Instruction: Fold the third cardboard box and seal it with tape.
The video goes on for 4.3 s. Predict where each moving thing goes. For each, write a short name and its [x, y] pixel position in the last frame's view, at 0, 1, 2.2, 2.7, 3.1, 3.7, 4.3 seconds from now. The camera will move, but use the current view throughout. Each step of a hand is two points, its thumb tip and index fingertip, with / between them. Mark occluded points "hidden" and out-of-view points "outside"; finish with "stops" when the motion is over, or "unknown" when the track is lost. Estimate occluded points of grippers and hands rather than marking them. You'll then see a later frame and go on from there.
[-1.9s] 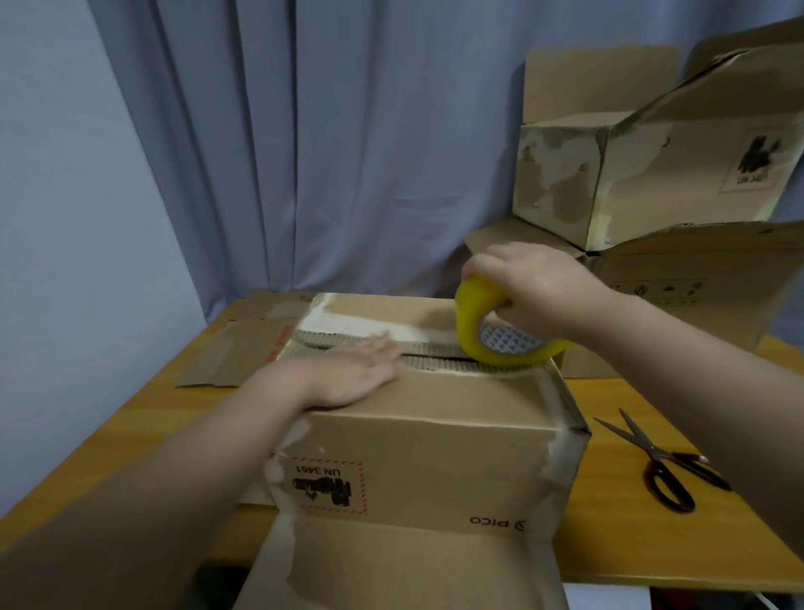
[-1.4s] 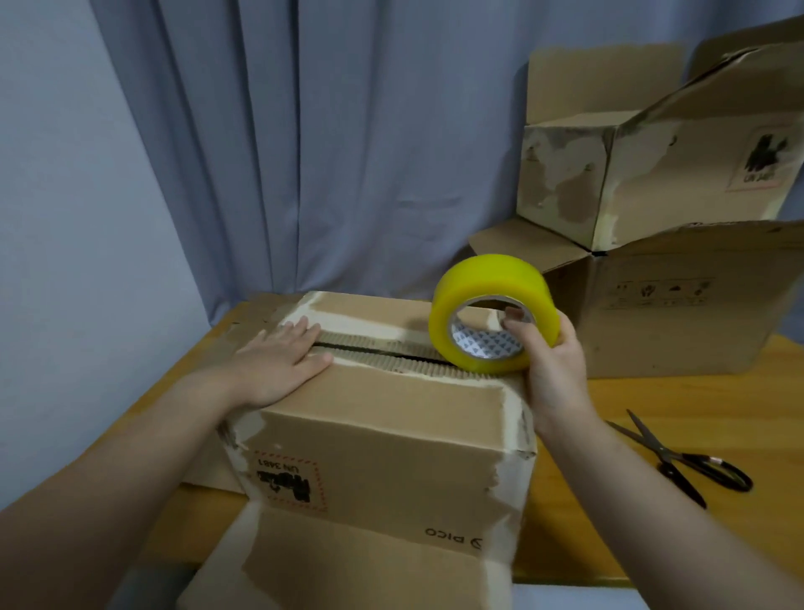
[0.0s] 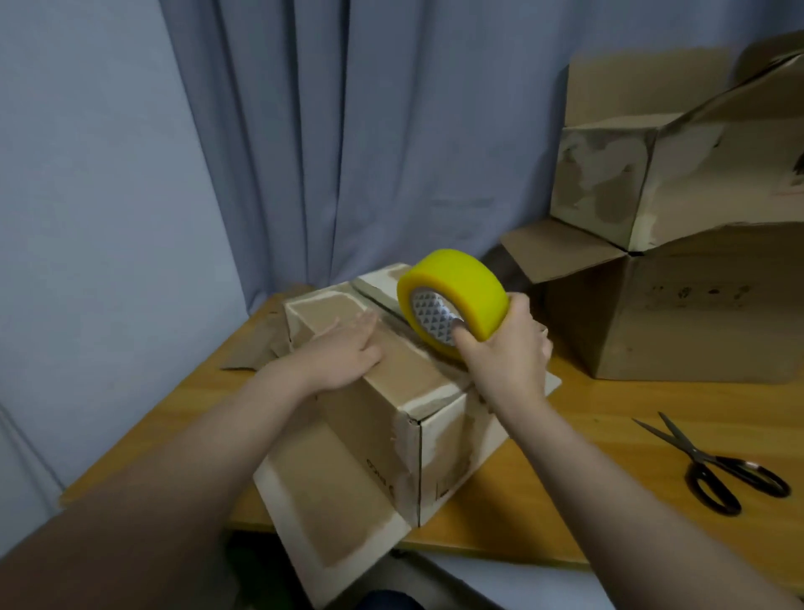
small worn cardboard box: [396, 396] [403, 395] [416, 391] [452, 362] [442, 355] [440, 354] [448, 345]
yellow tape roll: [452, 304] [514, 325] [540, 457] [455, 466] [440, 454] [429, 485] [474, 457]
left hand: [381, 341]/[378, 308] [422, 338]/[443, 317] [466, 418]/[493, 354] [409, 384]/[433, 350] [449, 393]/[429, 384] [439, 407]/[418, 401] [475, 391]/[453, 385]
right hand: [453, 318]/[494, 296] [505, 294]/[498, 245] [543, 421]/[544, 374] [472, 442]/[463, 386] [440, 367]/[426, 336] [438, 368]/[438, 333] [466, 342]/[465, 318]

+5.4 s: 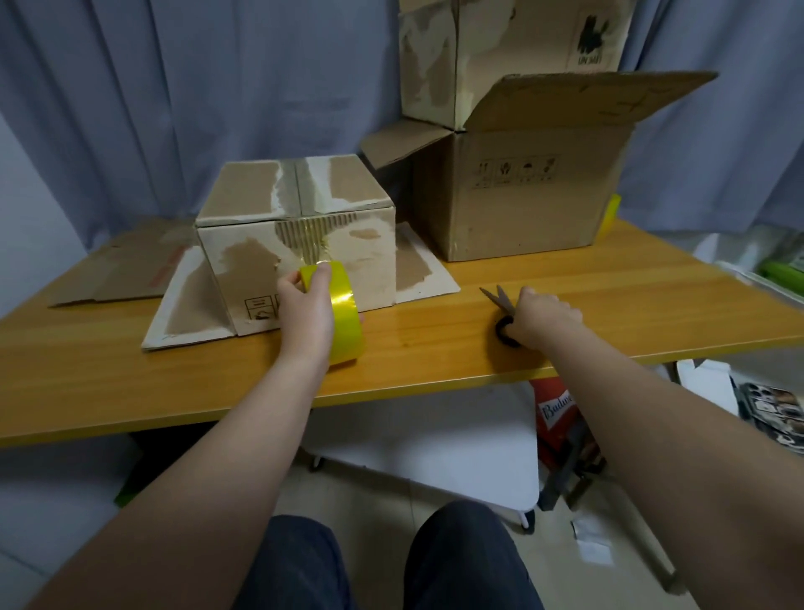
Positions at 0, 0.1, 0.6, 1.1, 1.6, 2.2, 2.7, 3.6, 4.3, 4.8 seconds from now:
yellow tape roll: [332, 314] [332, 314] [283, 334] [269, 346] [261, 347] [264, 350] [268, 348] [278, 353] [293, 330] [249, 332]
black-handled scissors: [511, 317] [507, 321] [328, 214] [264, 209] [297, 239] [326, 280] [313, 281] [373, 323] [451, 326] [448, 319]
left hand: [332, 257]/[316, 271] [332, 257]/[314, 268] [287, 279]/[262, 273] [262, 284]/[280, 297] [267, 282]/[273, 297] [266, 279]/[266, 286] [265, 286]/[269, 293] [244, 288]/[247, 294] [254, 269]/[260, 272] [218, 275]/[221, 282]
right hand: [514, 322]/[529, 301] [506, 324]/[526, 305] [344, 236]/[346, 191] [265, 262]/[284, 204] [284, 271]/[308, 265] [338, 300]/[344, 301] [308, 301]/[321, 303] [355, 355]/[379, 325] [472, 292]/[464, 294] [259, 217]/[261, 209]

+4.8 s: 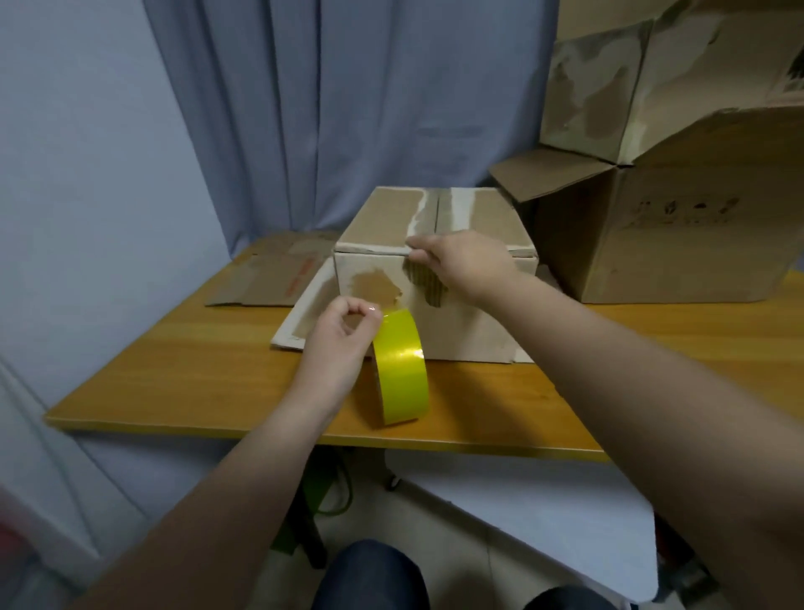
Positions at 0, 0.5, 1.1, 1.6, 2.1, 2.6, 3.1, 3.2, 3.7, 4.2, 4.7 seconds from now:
yellow tape roll: [400, 366] [393, 368] [415, 376] [437, 287] [490, 165] [487, 212] [456, 215] [453, 215] [459, 213] [456, 214] [452, 217]
black-handled scissors: [608, 372] [603, 355] stops
left hand: [378, 305]/[378, 312] [374, 311]/[378, 317] [399, 323]/[392, 316] [386, 232]/[374, 254] [285, 153]/[287, 169] [313, 260]/[321, 265] [298, 267]/[308, 268] [299, 269]/[309, 269] [300, 268]/[310, 272] [339, 299]/[346, 305] [332, 302]/[328, 336]
right hand: [414, 249]/[411, 239] [416, 286]/[412, 262] [395, 309]/[398, 312] [425, 333]/[488, 243] [510, 142]/[480, 62] [519, 191]/[495, 147] [479, 200]/[449, 166] [474, 202]/[444, 166] [494, 202]/[456, 159] [481, 196]/[450, 158] [455, 204]/[442, 166]

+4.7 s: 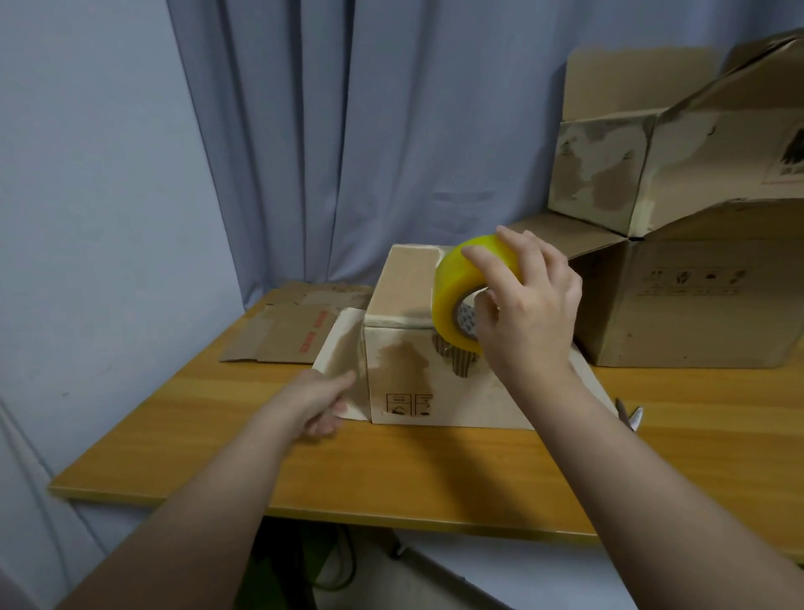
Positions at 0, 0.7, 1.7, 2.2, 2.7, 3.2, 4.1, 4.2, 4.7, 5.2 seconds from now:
small worn cardboard box: [454, 337] [454, 337] [454, 337] [454, 337] [454, 337] [440, 332] [448, 334] [448, 334] [434, 331] [403, 338]
yellow tape roll: [482, 296] [488, 290] [498, 286] [594, 293] [581, 293] [622, 310] [593, 372] [590, 375] [565, 394] [381, 413]
left hand: [354, 366]/[348, 400] [370, 355]/[376, 309] [404, 333]/[404, 297] [429, 345]/[421, 295] [473, 339]/[485, 303] [467, 355]/[461, 298] [460, 343]/[464, 300] [402, 346]/[401, 302] [404, 340]/[345, 317] [378, 341]/[340, 347]
right hand: [486, 285]/[473, 248] [486, 261]/[482, 240] [525, 281]/[501, 218] [611, 266]/[553, 239] [573, 267]/[524, 236] [594, 280]/[532, 268] [593, 338]/[535, 305] [591, 342]/[536, 308] [555, 360]/[508, 315] [357, 365]/[353, 344]

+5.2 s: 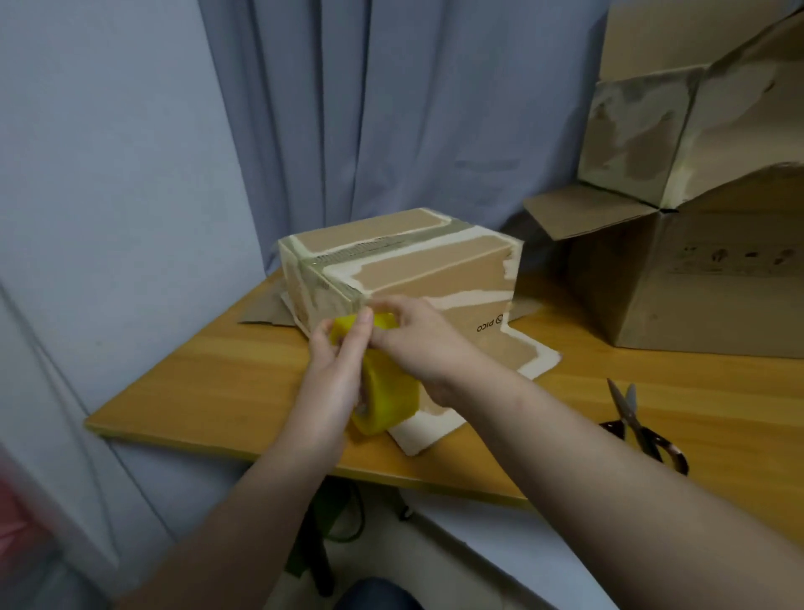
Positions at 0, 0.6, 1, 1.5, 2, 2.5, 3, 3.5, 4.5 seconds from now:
small worn cardboard box: [402, 302] [397, 301] [433, 302] [434, 294] [437, 296] [434, 292] [438, 293] [439, 294] [441, 302]
yellow tape roll: [377, 375] [312, 374] [320, 355] [340, 356] [334, 389] [339, 388] [342, 377] [344, 380] [381, 384]
left hand: [372, 301]/[342, 309] [309, 316]/[292, 297] [319, 296]/[300, 282] [334, 299]/[308, 287] [343, 314]/[337, 337] [339, 318]/[337, 339] [342, 310]/[336, 331] [347, 321]/[332, 330] [364, 322]/[376, 334]
right hand: [354, 326]/[354, 306] [349, 296]/[342, 266] [357, 284]/[374, 271] [335, 288]/[367, 280] [336, 289]/[367, 266] [361, 291]/[354, 257] [337, 314]/[370, 283] [335, 308]/[368, 283] [518, 359]/[513, 334]

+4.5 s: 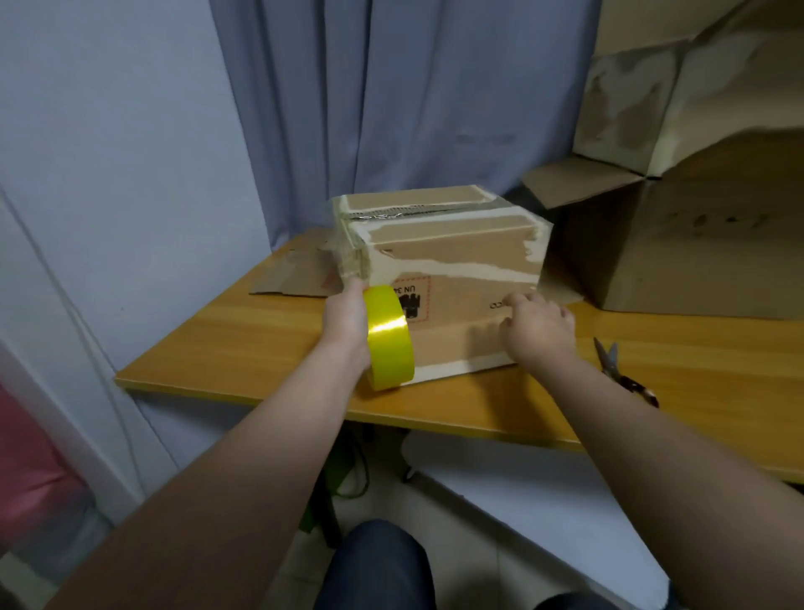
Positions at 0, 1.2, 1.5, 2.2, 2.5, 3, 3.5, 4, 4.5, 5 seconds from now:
yellow tape roll: [387, 337] [381, 358] [378, 359] [376, 357] [374, 356] [380, 361] [502, 352] [522, 355] stops
black-handled scissors: [617, 376] [480, 328] [450, 306] [407, 293] [406, 296] [417, 321] [605, 344] [645, 365] [637, 388] [637, 388]
left hand: [371, 280]/[381, 293] [373, 299]/[384, 309] [358, 295]/[364, 304] [359, 303]/[365, 305] [361, 305]/[361, 312] [359, 303]/[363, 308] [488, 294]/[493, 297] [517, 302]/[523, 304] [529, 326]/[527, 308] [524, 327]/[513, 303]
right hand: [512, 317]/[507, 295] [468, 349]/[474, 332] [442, 320]/[445, 316] [403, 309]/[407, 307] [409, 314]/[404, 308] [402, 343]/[419, 338] [593, 355]/[626, 351] [643, 368]/[662, 370] [531, 308]/[530, 288] [522, 306]/[512, 295]

